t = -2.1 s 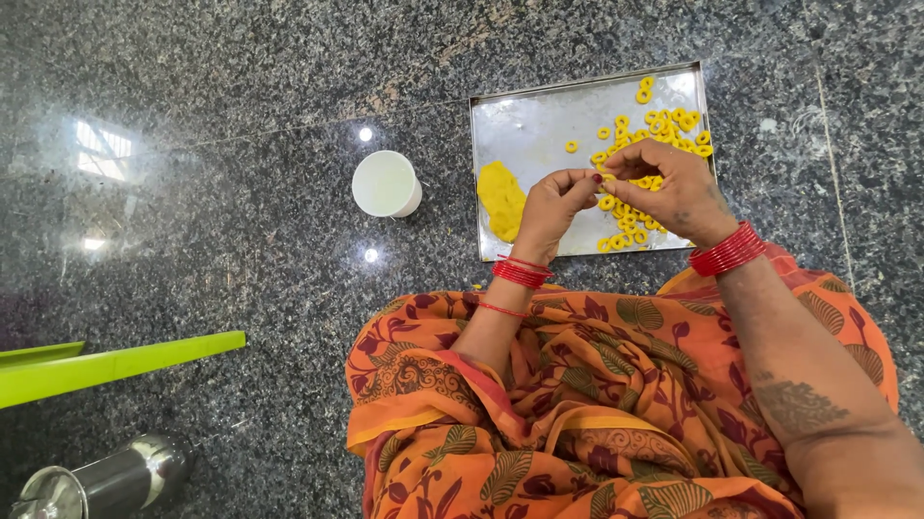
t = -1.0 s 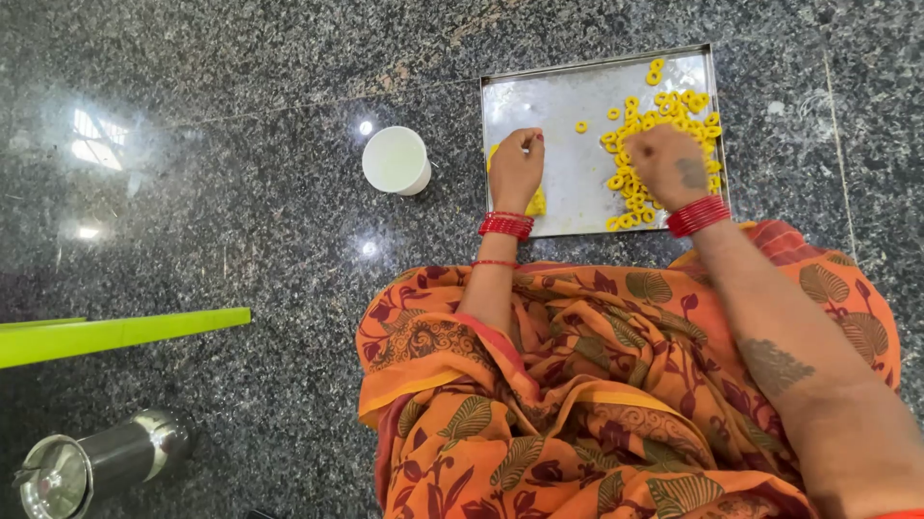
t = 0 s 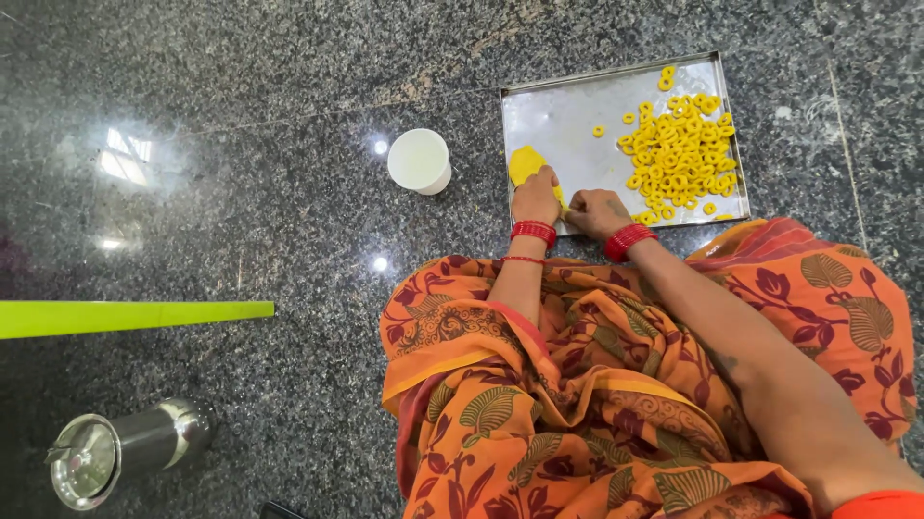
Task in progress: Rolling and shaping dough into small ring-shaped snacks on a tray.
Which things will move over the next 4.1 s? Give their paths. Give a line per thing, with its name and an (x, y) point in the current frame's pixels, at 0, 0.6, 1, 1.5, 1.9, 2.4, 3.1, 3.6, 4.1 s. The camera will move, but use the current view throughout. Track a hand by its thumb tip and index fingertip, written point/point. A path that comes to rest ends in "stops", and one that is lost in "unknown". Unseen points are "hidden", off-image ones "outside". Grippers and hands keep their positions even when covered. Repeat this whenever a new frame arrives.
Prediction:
small yellow dough piece: (566, 211) (641, 171) (609, 188) (613, 182) (615, 189) (644, 162) (628, 191) (624, 177) (625, 169)
left hand: (548, 188)/(552, 180) (616, 202)/(610, 170) (597, 190)/(602, 178) (602, 179)/(595, 163) (602, 180)/(599, 180) (551, 176)/(551, 172) (620, 189)/(626, 177) (608, 176)/(610, 174) (608, 174)/(609, 173)
right hand: (566, 213)/(576, 211) (651, 174)/(652, 190) (626, 179)/(613, 203) (614, 190)/(610, 175) (611, 197)/(615, 186) (653, 168)/(643, 166) (640, 173)/(630, 200) (630, 182)/(623, 166) (643, 172)/(636, 165)

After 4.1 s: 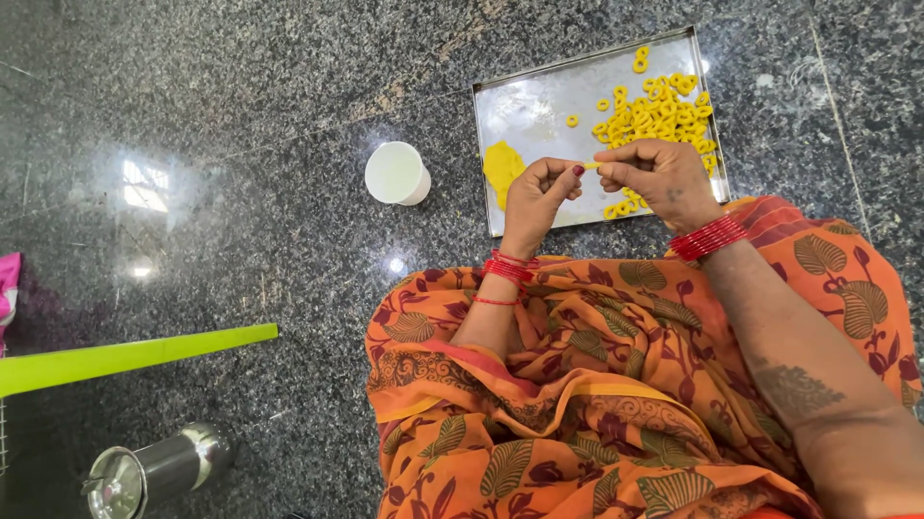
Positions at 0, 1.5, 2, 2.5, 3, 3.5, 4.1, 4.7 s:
small yellow dough piece: (592, 166) (593, 163) (590, 179) (592, 181) (598, 191) (588, 179) (595, 182) (654, 177)
left hand: (576, 173)/(578, 171) (575, 176)/(581, 166) (569, 175)/(574, 157) (576, 177)/(581, 172) (584, 190)/(582, 171) (573, 177)/(579, 169) (585, 183)/(582, 182) (521, 166)/(524, 162)
right hand: (608, 168)/(602, 160) (618, 157)/(613, 148) (609, 165)/(593, 156) (602, 178)/(597, 171) (601, 188)/(602, 186) (612, 171)/(599, 170) (598, 185)/(597, 183) (686, 114)/(687, 101)

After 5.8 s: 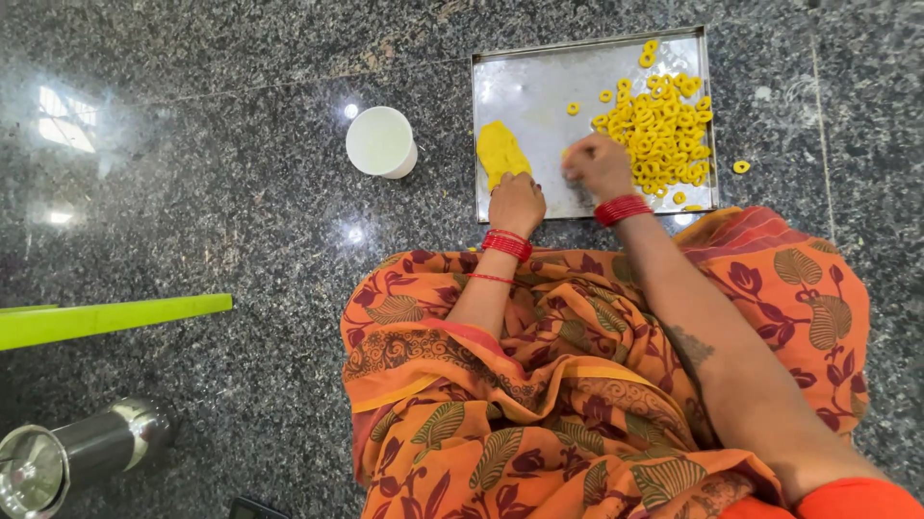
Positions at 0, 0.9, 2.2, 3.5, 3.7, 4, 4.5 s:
small yellow dough piece: hidden hidden hidden (614, 138) (615, 133) (604, 136) (588, 140)
left hand: (537, 186)/(530, 188) (538, 193)/(526, 198) (512, 192)/(504, 183) (551, 171)/(544, 170) (588, 163)/(582, 144) (581, 166)/(579, 156) (510, 171)/(508, 168)
right hand: (567, 154)/(570, 155) (725, 159)/(745, 172) (546, 204)/(549, 192) (620, 130)/(591, 136) (623, 128)/(594, 129) (616, 127)/(587, 125) (589, 149)/(575, 153)

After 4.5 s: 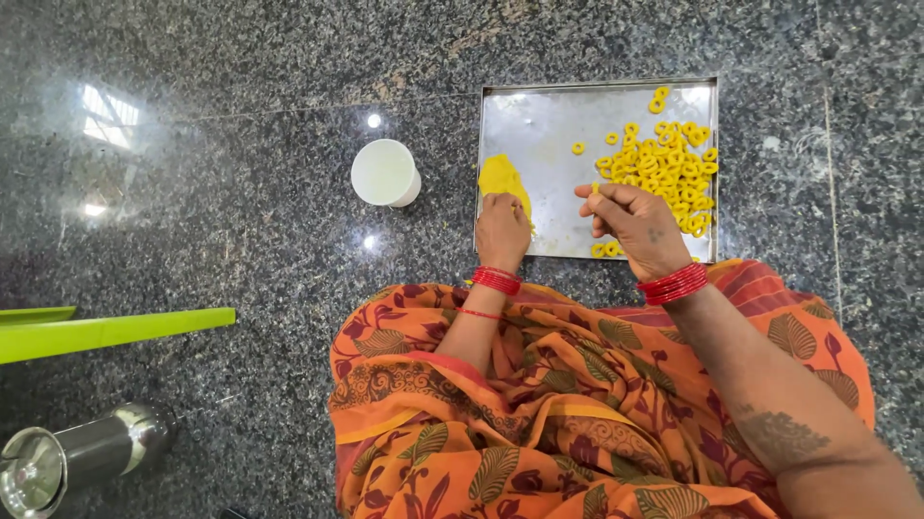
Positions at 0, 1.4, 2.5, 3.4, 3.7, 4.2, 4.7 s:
small yellow dough piece: (595, 189) (588, 206) (579, 199) (579, 196) (581, 196) (576, 192) (582, 200)
left hand: (518, 208)/(516, 205) (538, 197)/(541, 195) (573, 204)/(575, 200) (565, 194)/(566, 192) (562, 193)/(563, 188) (556, 189)/(558, 185) (565, 193)/(568, 187)
right hand: (595, 199)/(582, 200) (587, 213)/(588, 204) (586, 212)/(582, 199) (592, 203)/(592, 214) (604, 192)/(599, 224) (599, 200)/(591, 214) (612, 184)/(597, 174)

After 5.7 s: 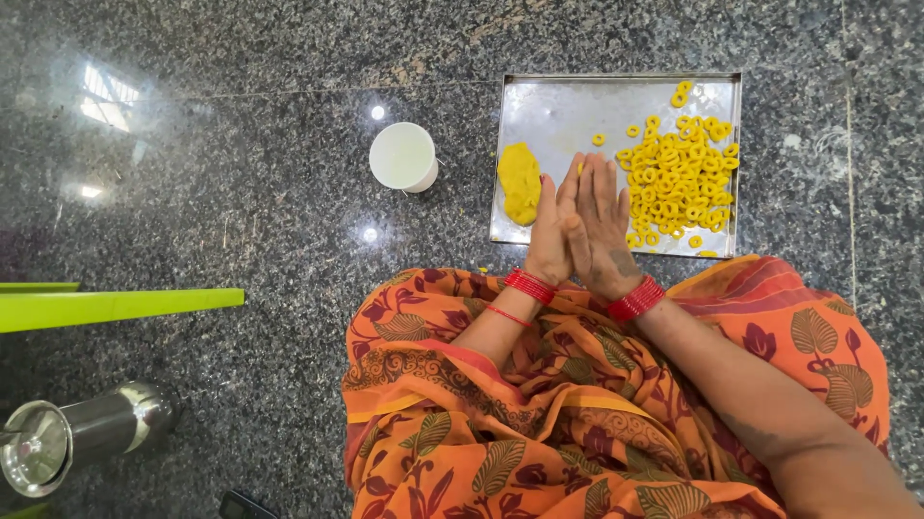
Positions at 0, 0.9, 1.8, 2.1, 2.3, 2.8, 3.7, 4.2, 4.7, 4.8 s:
small yellow dough piece: (580, 169) (583, 178) hidden hidden hidden hidden (612, 189) (606, 180) (606, 183) (606, 188)
left hand: (542, 178)/(585, 157) (531, 170)/(584, 156) (530, 181)/(558, 162) (572, 198)/(621, 189) (573, 197)/(619, 188) (561, 194)/(596, 188) (583, 190)/(609, 173) (587, 192)/(593, 183) (582, 191)/(588, 187) (580, 191)/(585, 186)
right hand: (571, 220)/(592, 166) (643, 186)/(623, 143) (546, 267)/(564, 208) (646, 161)/(658, 136) (606, 185)/(643, 150) (587, 231)/(604, 196) (609, 192)/(614, 177) (629, 175)/(614, 169) (639, 169)/(624, 165) (635, 175)/(616, 168)

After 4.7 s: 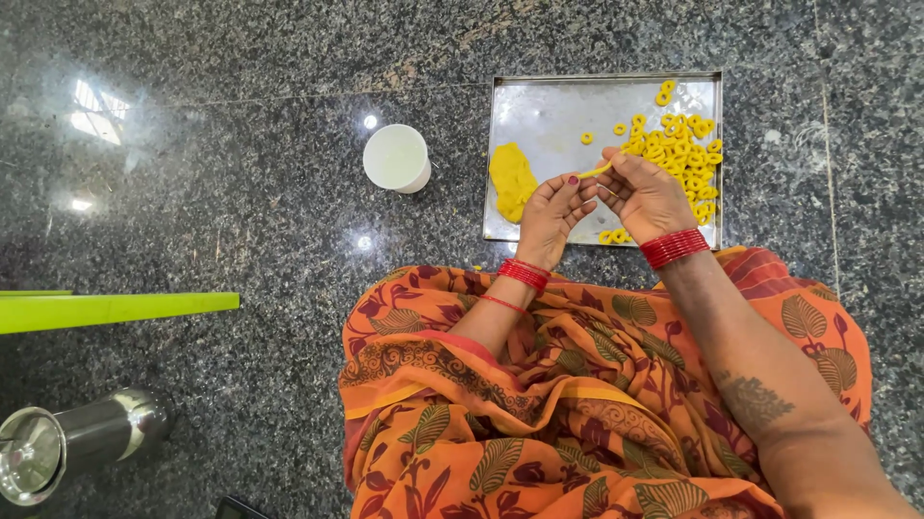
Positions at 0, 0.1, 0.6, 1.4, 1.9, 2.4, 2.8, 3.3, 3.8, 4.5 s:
left hand: (571, 180)/(577, 177) (569, 181)/(574, 176) (572, 177)/(575, 170) (584, 184)/(588, 183) (580, 181)/(587, 186) (579, 178)/(584, 182) (579, 183)/(586, 182) (572, 180)/(581, 182) (524, 166)/(534, 161) (536, 202)/(532, 202)
right hand: (625, 157)/(610, 154) (620, 162)/(602, 157) (609, 171)/(603, 166) (602, 186)/(599, 170) (601, 181)/(600, 175) (599, 185)/(591, 170) (597, 186)/(591, 172) (604, 181)/(607, 170) (708, 117)/(707, 109) (541, 220)/(541, 211)

